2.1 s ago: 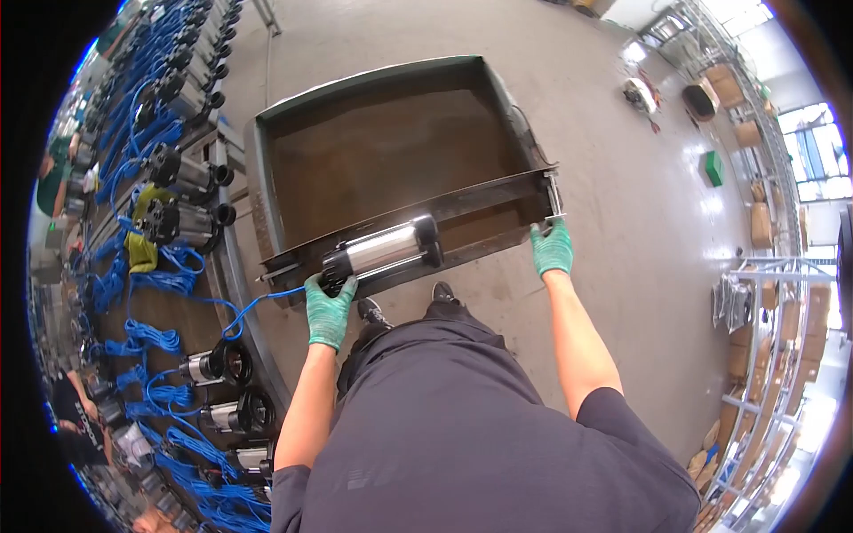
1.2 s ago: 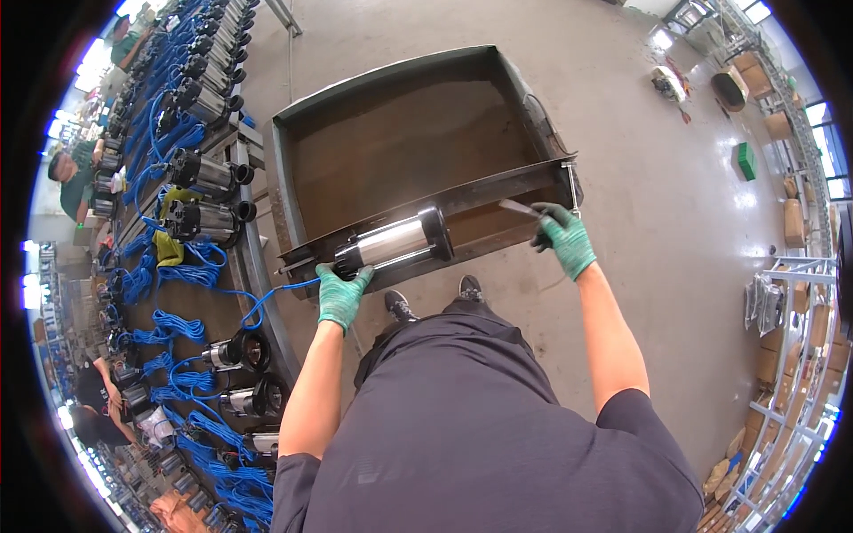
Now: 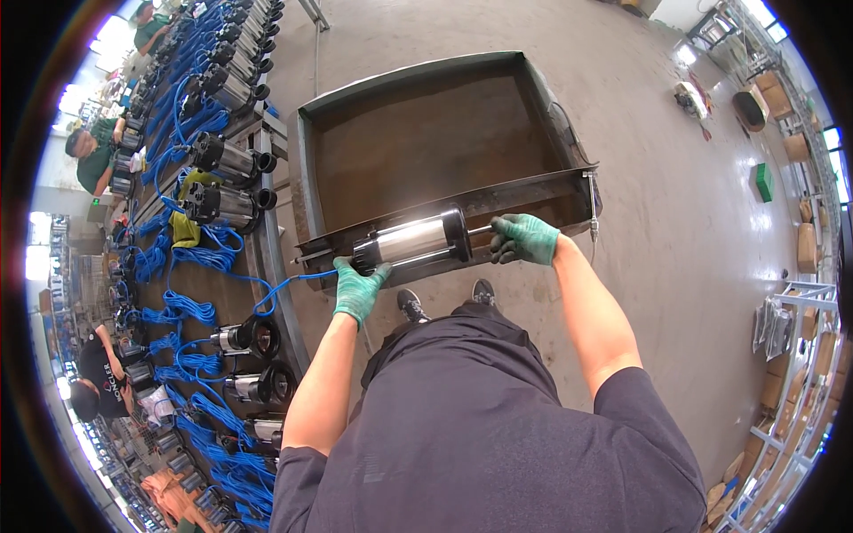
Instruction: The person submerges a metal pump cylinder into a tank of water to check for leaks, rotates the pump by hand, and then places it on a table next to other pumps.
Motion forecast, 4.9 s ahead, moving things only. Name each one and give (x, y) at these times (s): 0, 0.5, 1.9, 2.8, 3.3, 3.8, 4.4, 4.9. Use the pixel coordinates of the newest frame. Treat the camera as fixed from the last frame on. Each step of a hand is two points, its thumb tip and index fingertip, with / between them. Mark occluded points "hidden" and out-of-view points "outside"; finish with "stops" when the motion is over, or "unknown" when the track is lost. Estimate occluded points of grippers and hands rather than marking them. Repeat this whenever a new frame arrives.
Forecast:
chrome air inflator chuck with hose: (593, 205) (593, 205) (593, 205) (593, 205) (593, 205) (600, 221) (582, 195) (531, 246)
left hand: (389, 266)/(359, 258) (389, 267)/(358, 258) (401, 265)/(373, 253) (405, 265)/(358, 253) (398, 264)/(353, 253) (401, 261)/(354, 248) (407, 256)/(365, 246) (392, 266)/(363, 257)
right hand: (495, 217)/(492, 229) (498, 205)/(490, 223) (501, 214)/(494, 222) (508, 234)/(500, 202) (498, 224)/(502, 226) (591, 217)/(598, 223) (565, 182)/(564, 177) (524, 211)/(519, 215)

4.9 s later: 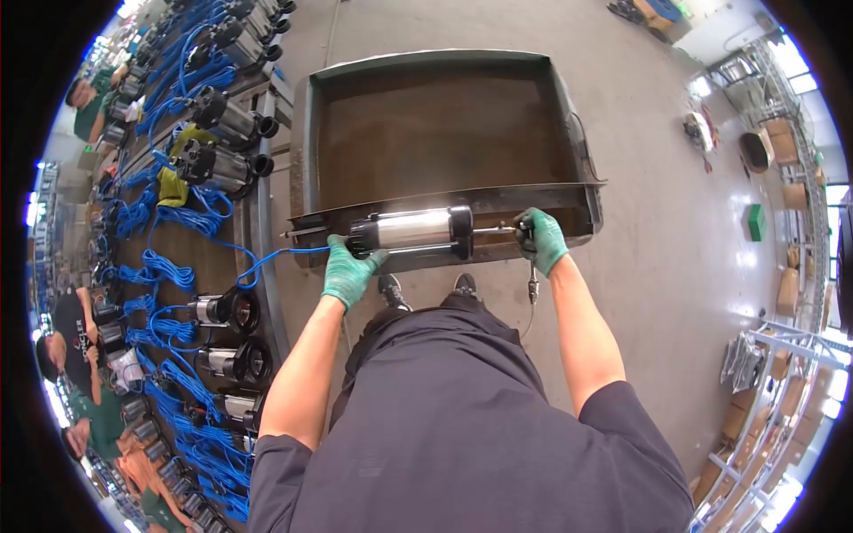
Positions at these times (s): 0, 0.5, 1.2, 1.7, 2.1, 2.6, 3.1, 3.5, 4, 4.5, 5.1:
metal test tube with valve tip: (305, 232) (305, 232) (305, 232) (305, 232) (317, 230) (316, 230) (318, 229) (310, 230) (334, 242) (345, 240) (341, 241)
chrome air inflator chuck with hose: (529, 253) (522, 257) (568, 234) (596, 218) stops
left hand: (385, 253)/(355, 240) (383, 257)/(350, 241) (381, 255)/(349, 240) (387, 257)/(352, 241) (291, 228)/(293, 229) (299, 221)/(301, 228) (299, 222)/(301, 226) (302, 224)/(301, 228) (317, 236)/(318, 240) (327, 241)/(337, 228) (334, 248)/(335, 233)
right hand: (526, 216)/(520, 220) (516, 221)/(511, 224) (563, 211)/(565, 204) (593, 187)/(605, 186) (466, 181)/(473, 173) (447, 193)/(451, 189) (450, 192)/(454, 189) (449, 192)/(453, 188) (451, 193)/(455, 188) (450, 195)/(455, 193) (441, 198)/(447, 194)

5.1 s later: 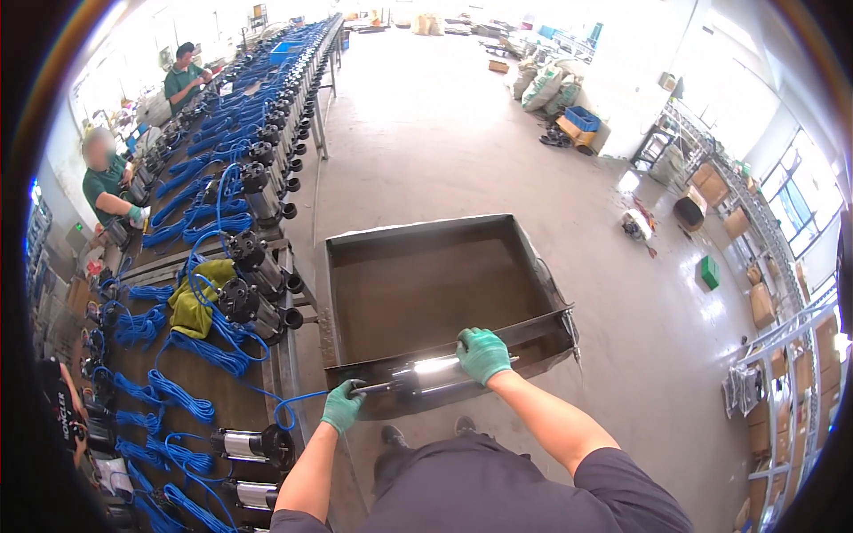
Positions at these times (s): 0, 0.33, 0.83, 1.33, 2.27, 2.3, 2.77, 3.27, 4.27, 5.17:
left hand: (365, 394)/(364, 382) (357, 384)/(365, 379) (367, 391)/(363, 392) (362, 390)/(346, 388) (367, 392)/(360, 402) (365, 390)/(360, 401) (365, 395)/(353, 388) (370, 385)/(367, 397) (363, 397)/(348, 394) (346, 416)/(327, 398)
right hand: (461, 344)/(464, 341) (462, 344)/(465, 342) (460, 343)/(463, 340) (461, 344)/(464, 342) (460, 345)/(464, 343) (461, 345)/(465, 343) (465, 343)/(467, 342) (465, 341)/(466, 338) (464, 343)/(466, 341) (573, 344)/(584, 345)

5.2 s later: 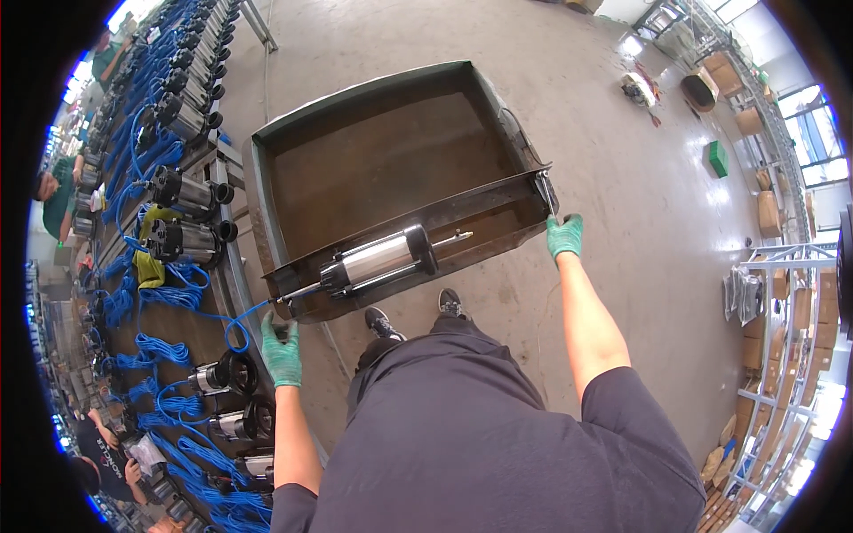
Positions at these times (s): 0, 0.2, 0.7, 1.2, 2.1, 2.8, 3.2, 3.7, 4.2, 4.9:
steel pump cylinder with black ends and blue cable: (377, 260) (377, 260) (377, 260) (376, 261) (372, 264) (345, 266) (379, 259) (379, 259) (347, 267) (373, 176)
chrome air inflator chuck with hose: (550, 200) (538, 207) (334, 281) (287, 334) (289, 330) (282, 317) (449, 231) (547, 196) (556, 190) (556, 190)
left hand: (294, 324)/(272, 309) (300, 316)/(281, 301) (303, 259)/(309, 247) (266, 294)/(278, 303) (281, 286)/(287, 299) (258, 277)/(266, 280) (363, 237)/(355, 219) (366, 295)/(359, 282) (259, 312)/(251, 298) (269, 272)/(266, 271)
right hand: (550, 212)/(565, 213) (531, 208)/(526, 211) (355, 311)/(355, 295) (400, 227)/(395, 224) (406, 225)/(401, 226) (384, 244)/(376, 232) (460, 266)/(467, 254) (547, 215)/(557, 212) (408, 238)/(408, 219) (441, 144)/(442, 135)

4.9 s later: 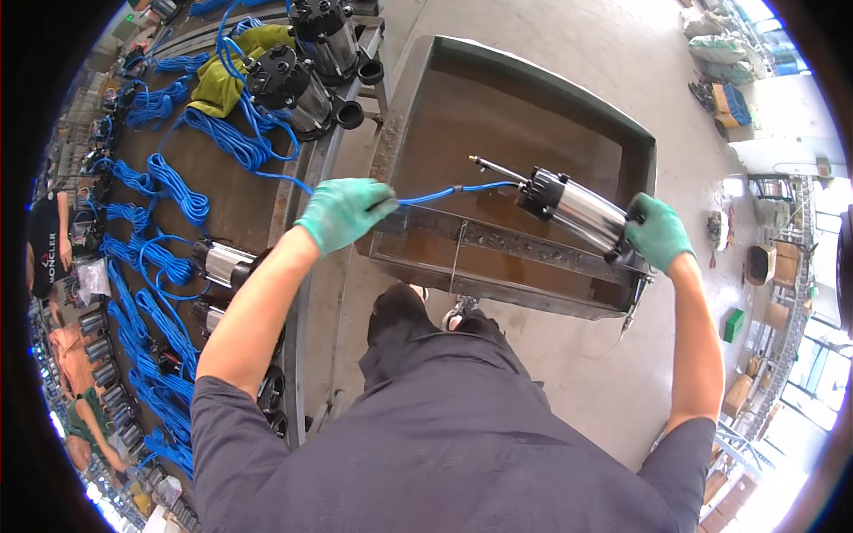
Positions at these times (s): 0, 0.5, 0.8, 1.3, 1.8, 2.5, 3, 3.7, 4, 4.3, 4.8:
steel pump cylinder with black ends and blue cable: (584, 213) (535, 190) (518, 181) stops
left hand: (391, 203)/(385, 197) (439, 179)/(424, 191) (434, 180)/(421, 193) (430, 182)/(415, 195) (421, 177)/(406, 189) (415, 175)/(399, 184) (415, 176)/(399, 185) (414, 175)/(398, 184) (414, 174)/(397, 184) (410, 173)/(396, 179) (494, 181)/(495, 173)
right hand: (632, 223)/(634, 214) (570, 195)/(575, 181) (551, 183)/(558, 171) (566, 191)/(570, 180) (623, 230)/(625, 235) (620, 231)/(620, 237) stops

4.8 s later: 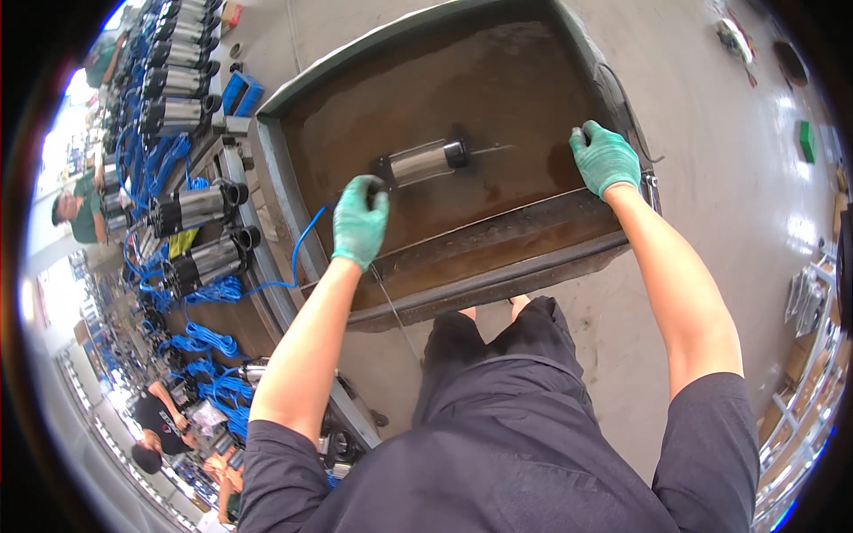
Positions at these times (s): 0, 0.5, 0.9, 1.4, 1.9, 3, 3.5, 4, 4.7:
steel pump cylinder with black ends and blue cable: (418, 163) (434, 157) (431, 164) (425, 172) (427, 175) (348, 241) (394, 312) (437, 290) (442, 277)
metal test tube with valve tip: (492, 149) (492, 149) (492, 149) (492, 149) (492, 149) (492, 149) (492, 235) (533, 231) hidden
metal test tube with valve tip: (346, 185) (346, 185) (346, 185) (346, 185) (346, 185) (346, 185) (346, 185) (346, 185) (386, 273)
left hand: (381, 193)/(378, 183) (448, 141)/(446, 141) (436, 154)/(422, 154) (418, 169)/(403, 169) (419, 172)/(404, 173) (342, 248)/(313, 277) (456, 294)/(426, 310) (416, 312)/(396, 299) (347, 289)/(358, 291)

